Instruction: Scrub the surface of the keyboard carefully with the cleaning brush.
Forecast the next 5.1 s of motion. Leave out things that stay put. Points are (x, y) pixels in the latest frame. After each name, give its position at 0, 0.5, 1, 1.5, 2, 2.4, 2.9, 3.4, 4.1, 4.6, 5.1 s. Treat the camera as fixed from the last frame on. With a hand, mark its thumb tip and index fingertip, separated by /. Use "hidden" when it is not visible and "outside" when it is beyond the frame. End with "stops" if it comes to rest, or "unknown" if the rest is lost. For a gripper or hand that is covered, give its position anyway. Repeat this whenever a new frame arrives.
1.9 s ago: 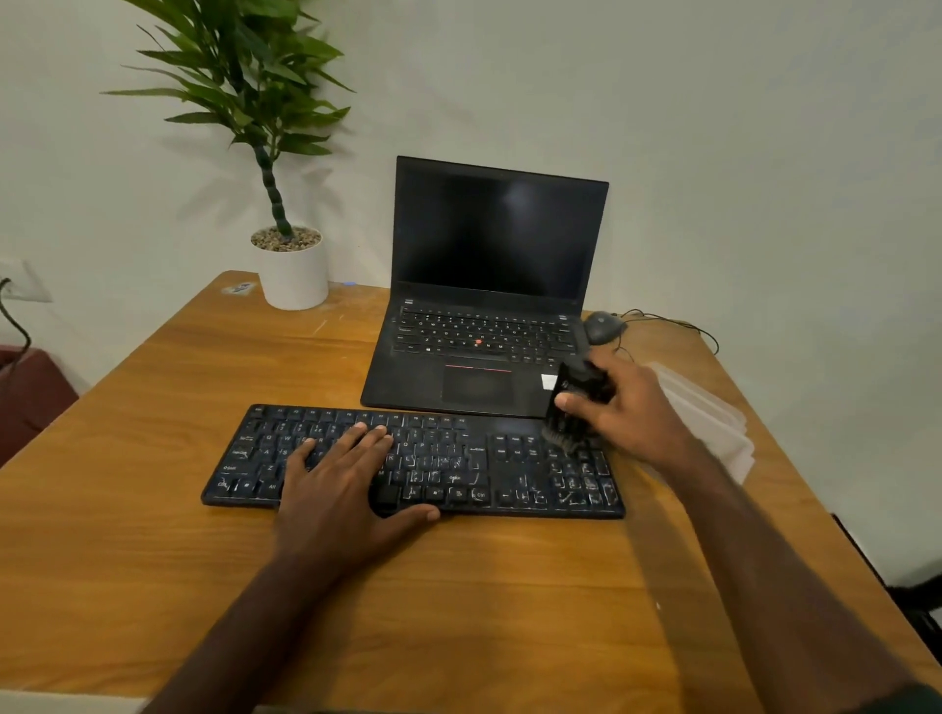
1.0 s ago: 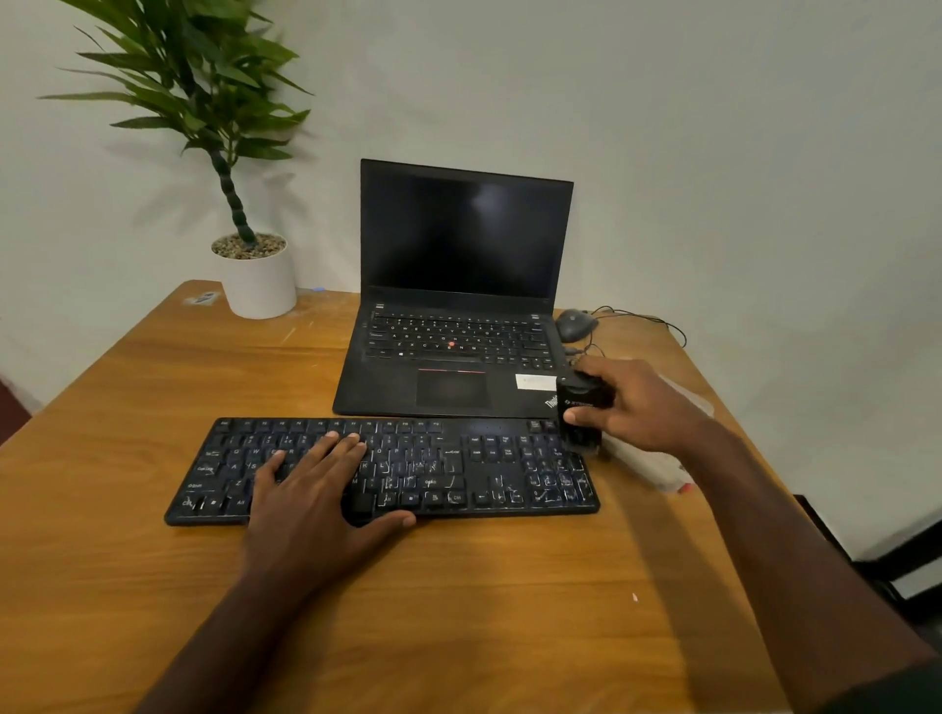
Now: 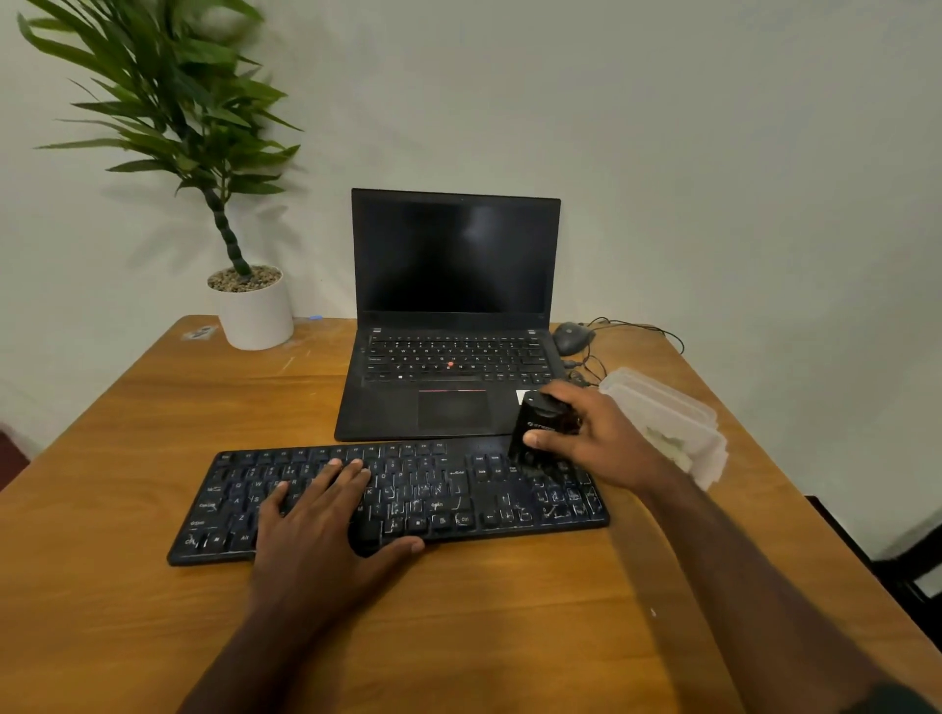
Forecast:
black cleaning brush: (542, 428) (572, 427) (565, 433) (554, 434) (465, 433) (305, 447) (172, 461) (200, 456) (199, 434) (188, 454) (226, 435)
left hand: (420, 534)/(363, 481) (420, 536)/(363, 468) (415, 537)/(364, 458) (427, 536)/(367, 463) (407, 534)/(343, 464) (235, 552)/(196, 489) (217, 550)/(184, 495) (218, 549)/(182, 495) (209, 545)/(175, 492) (217, 541)/(180, 492) (211, 538)/(187, 487)
right hand: (529, 437)/(528, 409) (554, 437)/(558, 408) (551, 446)/(551, 411) (541, 449)/(541, 417) (452, 439)/(460, 413) (289, 461)/(296, 431) (152, 474)/(141, 422) (189, 475)/(157, 418) (183, 456)/(170, 395) (174, 473)/(152, 410) (218, 452)/(182, 397)

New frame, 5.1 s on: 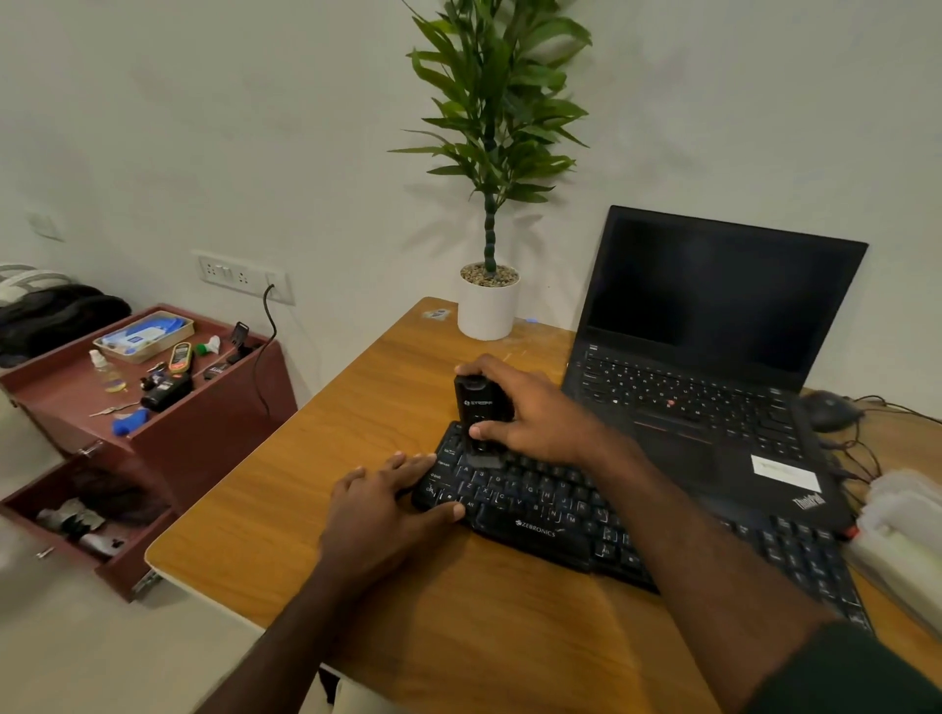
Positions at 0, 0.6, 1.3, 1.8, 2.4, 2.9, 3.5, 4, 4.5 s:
black cleaning brush: (481, 415) (527, 424) (545, 427) (593, 455) (612, 457) (652, 467) (620, 451) (637, 464) (701, 481)
right hand: (472, 428)/(457, 372) (518, 430)/(510, 374) (531, 441)/(523, 382) (578, 465)/(560, 409) (597, 466)/(582, 407) (634, 479)/(615, 420) (604, 464)/(598, 402) (622, 473)/(612, 410) (684, 491)/(669, 425)

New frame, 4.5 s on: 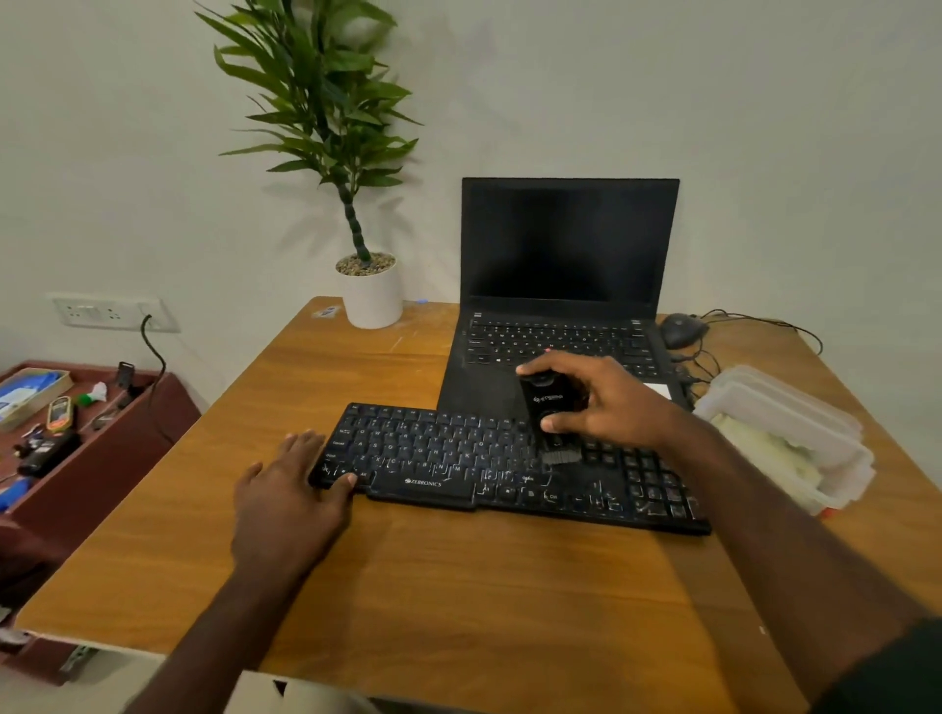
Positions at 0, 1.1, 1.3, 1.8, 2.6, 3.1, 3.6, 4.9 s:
black cleaning brush: (553, 412) (533, 423) (558, 427) (598, 432) (595, 421) (619, 438) (619, 425) (683, 417)
left hand: (361, 476)/(323, 435) (497, 495)/(460, 450) (502, 496)/(463, 450) (499, 495)/(462, 451) (497, 494)/(462, 453) (497, 496)/(464, 449) (474, 496)/(445, 448) (474, 499)/(442, 448)
right hand: (542, 424)/(520, 369) (527, 437)/(500, 382) (550, 442)/(511, 396) (592, 446)/(561, 390) (584, 436)/(571, 374) (606, 451)/(588, 388) (611, 440)/(598, 376) (670, 435)/(659, 371)

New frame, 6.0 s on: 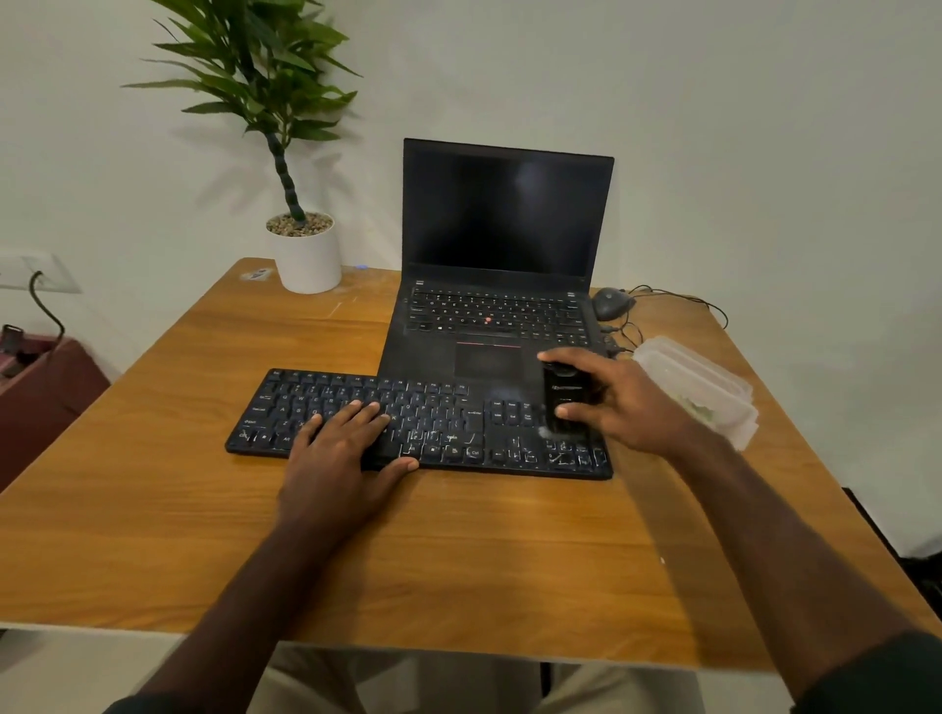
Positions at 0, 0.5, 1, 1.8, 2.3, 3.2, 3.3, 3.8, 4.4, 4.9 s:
black cleaning brush: (567, 397) (503, 383) (293, 368) (263, 390) (285, 390) (337, 364) (325, 367) (370, 377) (388, 391) (418, 388)
left hand: (412, 458)/(384, 410) (413, 456)/(384, 405) (274, 448)/(250, 414) (269, 446)/(244, 409) (274, 448)/(242, 413) (279, 443)/(244, 410) stops
right hand: (561, 412)/(543, 354) (496, 398)/(487, 337) (281, 384)/(270, 318) (252, 403)/(222, 347) (274, 402)/(246, 349) (329, 380)/(304, 324) (317, 383)/(295, 323) (359, 394)/(331, 338) (381, 409)/(355, 350) (411, 406)/(389, 345)

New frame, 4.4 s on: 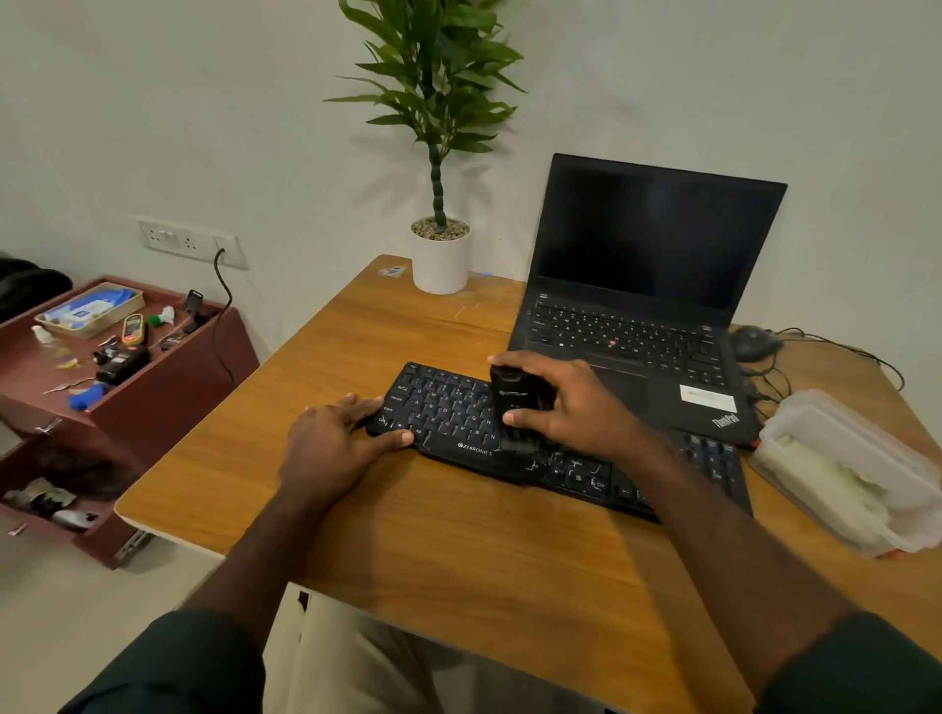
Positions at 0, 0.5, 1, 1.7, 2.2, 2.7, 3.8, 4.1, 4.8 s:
black cleaning brush: (518, 403) (550, 406) (558, 426) (579, 426) (624, 434) (598, 428) (714, 455) (695, 448) (756, 473)
left hand: (411, 434)/(379, 396) (411, 434)/(379, 397) (412, 434)/(379, 397) (412, 433)/(379, 397) (413, 434)/(380, 399) (413, 435)/(379, 399) (579, 492)/(561, 440) stops
right hand: (508, 420)/(492, 358) (540, 422)/(528, 358) (548, 441)/(526, 379) (566, 443)/(548, 381) (610, 445)/(594, 383) (587, 442)/(563, 382) (699, 467)/(675, 404) (680, 461)/(668, 393) (744, 488)/(728, 418)

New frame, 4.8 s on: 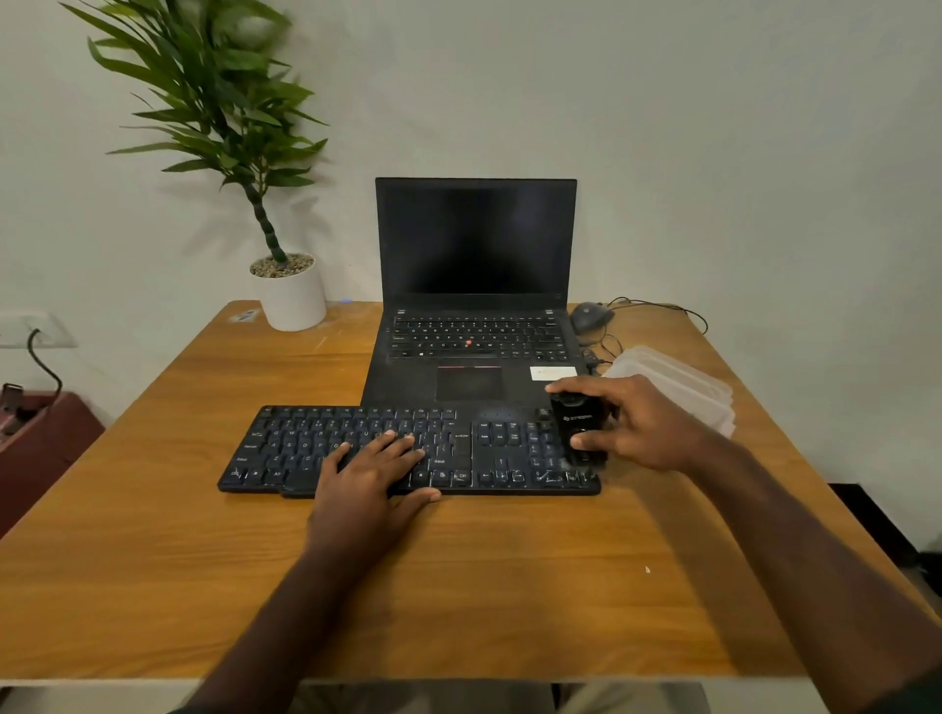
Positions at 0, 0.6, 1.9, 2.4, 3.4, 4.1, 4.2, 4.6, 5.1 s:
black cleaning brush: (580, 427) (570, 419) (558, 425) (584, 419) (502, 424) (293, 428) (261, 422) (205, 462) (213, 453)
left hand: (436, 489)/(422, 442) (435, 487)/(421, 444) (435, 487)/(423, 443) (435, 488)/(422, 445) (435, 486)/(422, 443) (258, 502)/(236, 462) (257, 499)/(229, 461) (243, 501)/(237, 474) (236, 504)/(236, 462)
right hand: (574, 442)/(549, 385) (564, 433)/(542, 375) (551, 440)/(534, 382) (577, 430)/(561, 373) (492, 433)/(479, 377) (280, 441)/(264, 380) (251, 436)/(232, 375) (194, 475)/(163, 417) (200, 467)/(183, 404)

